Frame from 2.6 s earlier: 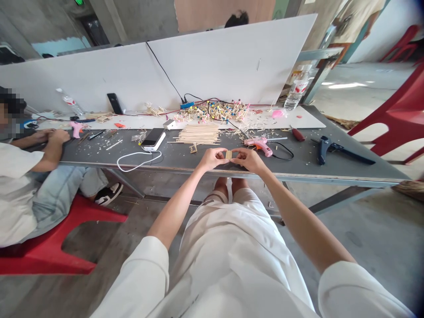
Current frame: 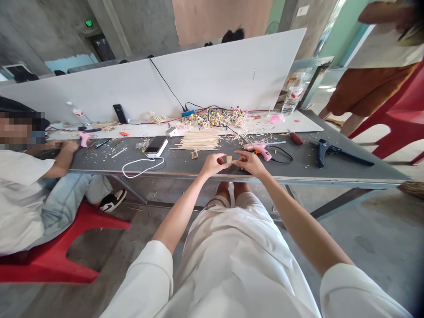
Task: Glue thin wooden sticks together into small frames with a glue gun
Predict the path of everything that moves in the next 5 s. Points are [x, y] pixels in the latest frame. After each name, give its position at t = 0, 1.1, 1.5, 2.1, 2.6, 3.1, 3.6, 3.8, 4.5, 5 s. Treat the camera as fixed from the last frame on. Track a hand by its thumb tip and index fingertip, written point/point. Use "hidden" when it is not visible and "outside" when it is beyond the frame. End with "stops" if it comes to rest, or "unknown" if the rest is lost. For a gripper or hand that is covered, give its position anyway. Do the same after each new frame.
left hand: [231, 165]/[229, 157] [222, 160]/[227, 160] [224, 161]/[226, 163] stops

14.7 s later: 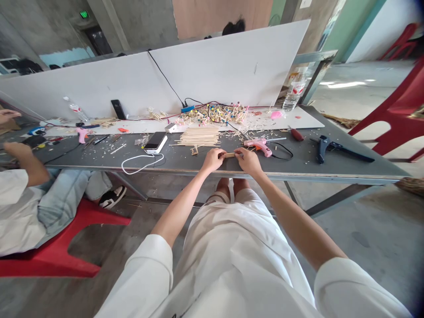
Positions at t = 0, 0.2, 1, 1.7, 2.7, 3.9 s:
right hand: [237, 155]/[233, 152] [237, 157]/[231, 152] [235, 159]/[229, 157] [234, 158]/[231, 153] [232, 159]/[231, 156] [261, 151]/[261, 147]

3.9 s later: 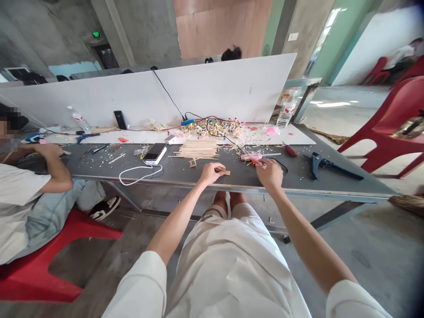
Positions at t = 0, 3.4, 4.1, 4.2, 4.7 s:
pink glue gun: [254, 159] [260, 143] stops
left hand: [224, 173]/[226, 170] [237, 189]/[239, 196] [219, 146]/[222, 147] stops
right hand: [257, 166]/[258, 162] [254, 154]/[248, 151] [248, 161]/[241, 161] [246, 160]/[241, 161] [246, 157]/[240, 157]

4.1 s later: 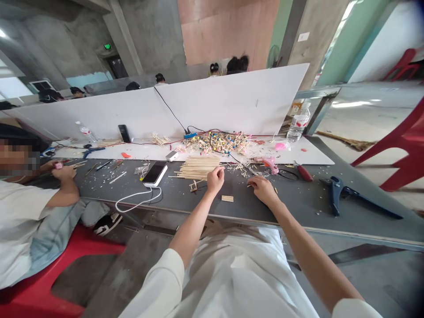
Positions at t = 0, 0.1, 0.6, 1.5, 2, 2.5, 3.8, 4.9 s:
dark blue cutting pliers: [346, 191] [346, 191] [346, 191] [346, 191] [346, 191] [342, 192] [250, 164] [243, 168]
short thin wooden stick: hidden hidden [249, 177] [237, 180] [229, 175] [231, 172] [234, 160] [232, 160]
left hand: [223, 170]/[226, 170] [223, 170]/[226, 170] [224, 172]/[227, 172] [239, 186]/[240, 188] [237, 176]/[233, 177] [232, 172]/[233, 170] [234, 159]/[234, 161] [234, 160]/[235, 163]
right hand: [255, 185]/[247, 185] [253, 184]/[247, 185] [252, 183]/[246, 182] [240, 185]/[236, 184] [310, 184]/[330, 181] [334, 193]/[341, 185] [246, 170]/[248, 173] [241, 173]/[244, 177]

